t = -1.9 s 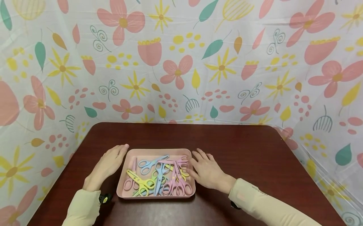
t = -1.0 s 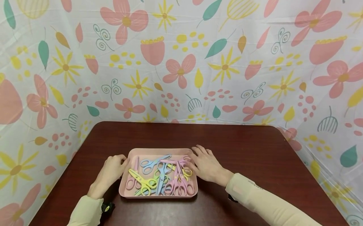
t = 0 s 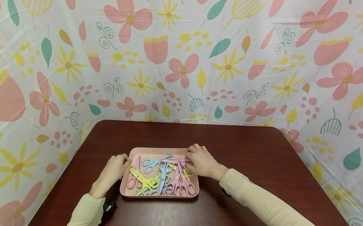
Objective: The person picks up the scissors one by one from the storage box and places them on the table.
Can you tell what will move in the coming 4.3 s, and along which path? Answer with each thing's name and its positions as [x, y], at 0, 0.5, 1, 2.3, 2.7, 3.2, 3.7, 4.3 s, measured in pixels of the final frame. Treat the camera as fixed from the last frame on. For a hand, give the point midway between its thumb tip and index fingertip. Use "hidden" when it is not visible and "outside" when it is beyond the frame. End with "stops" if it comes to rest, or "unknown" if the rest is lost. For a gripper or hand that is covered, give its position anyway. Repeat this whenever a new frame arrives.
pink scissors: [178, 161] [178, 162] [178, 162] [182, 150] [193, 145] [216, 134] [251, 122] [267, 125]
right hand: [192, 162] [193, 164] [195, 165] [198, 153] [207, 150] [227, 141] [258, 130] [276, 133]

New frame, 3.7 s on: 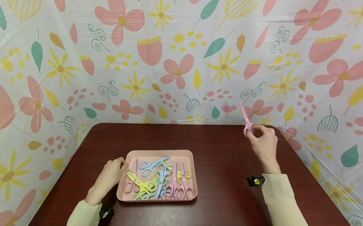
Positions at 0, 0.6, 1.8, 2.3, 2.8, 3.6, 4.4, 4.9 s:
pink scissors: [247, 122] [264, 124] [253, 137] [250, 138] stops
right hand: [255, 129] [273, 132] [262, 143] [258, 144] [257, 144] [256, 141] [239, 131] [218, 136]

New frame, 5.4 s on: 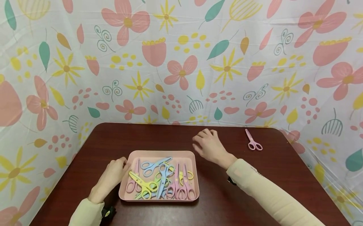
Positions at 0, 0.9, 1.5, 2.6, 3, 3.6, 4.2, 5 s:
light blue scissors: [164, 178] [164, 178] [163, 179] [165, 173] [170, 162] [188, 140] [208, 132] [230, 126]
right hand: [199, 143] [173, 162] [170, 169] [174, 164] [179, 151] [199, 135] [219, 129] [241, 128]

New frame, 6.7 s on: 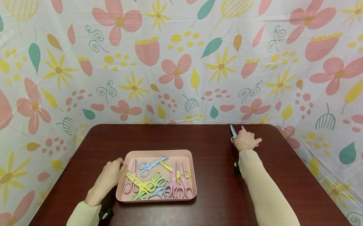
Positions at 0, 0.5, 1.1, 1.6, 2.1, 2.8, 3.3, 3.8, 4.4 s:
pink scissors: [183, 181] [183, 181] [183, 181] [183, 181] [183, 181] [183, 181] [183, 181] [182, 181] [175, 179]
right hand: [244, 138] [243, 140] [238, 134] [224, 133] [210, 137] [197, 158] [191, 181] [191, 190] [191, 187]

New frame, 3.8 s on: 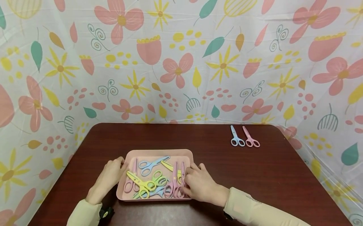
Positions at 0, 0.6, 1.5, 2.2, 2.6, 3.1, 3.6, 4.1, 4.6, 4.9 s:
pink scissors: [183, 180] [175, 178] [176, 175] [184, 155] [191, 148] [202, 141] [213, 136] [221, 133] stops
right hand: [192, 190] [192, 187] [192, 180] [199, 163] [204, 156] [213, 149] [224, 143] [230, 139] stops

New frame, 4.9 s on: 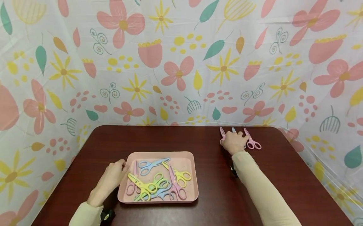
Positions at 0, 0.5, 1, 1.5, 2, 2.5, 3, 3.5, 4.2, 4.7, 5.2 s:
right hand: [232, 139] [231, 140] [229, 140] [229, 140] [220, 137] [196, 151] [187, 175] [183, 190] [183, 193] stops

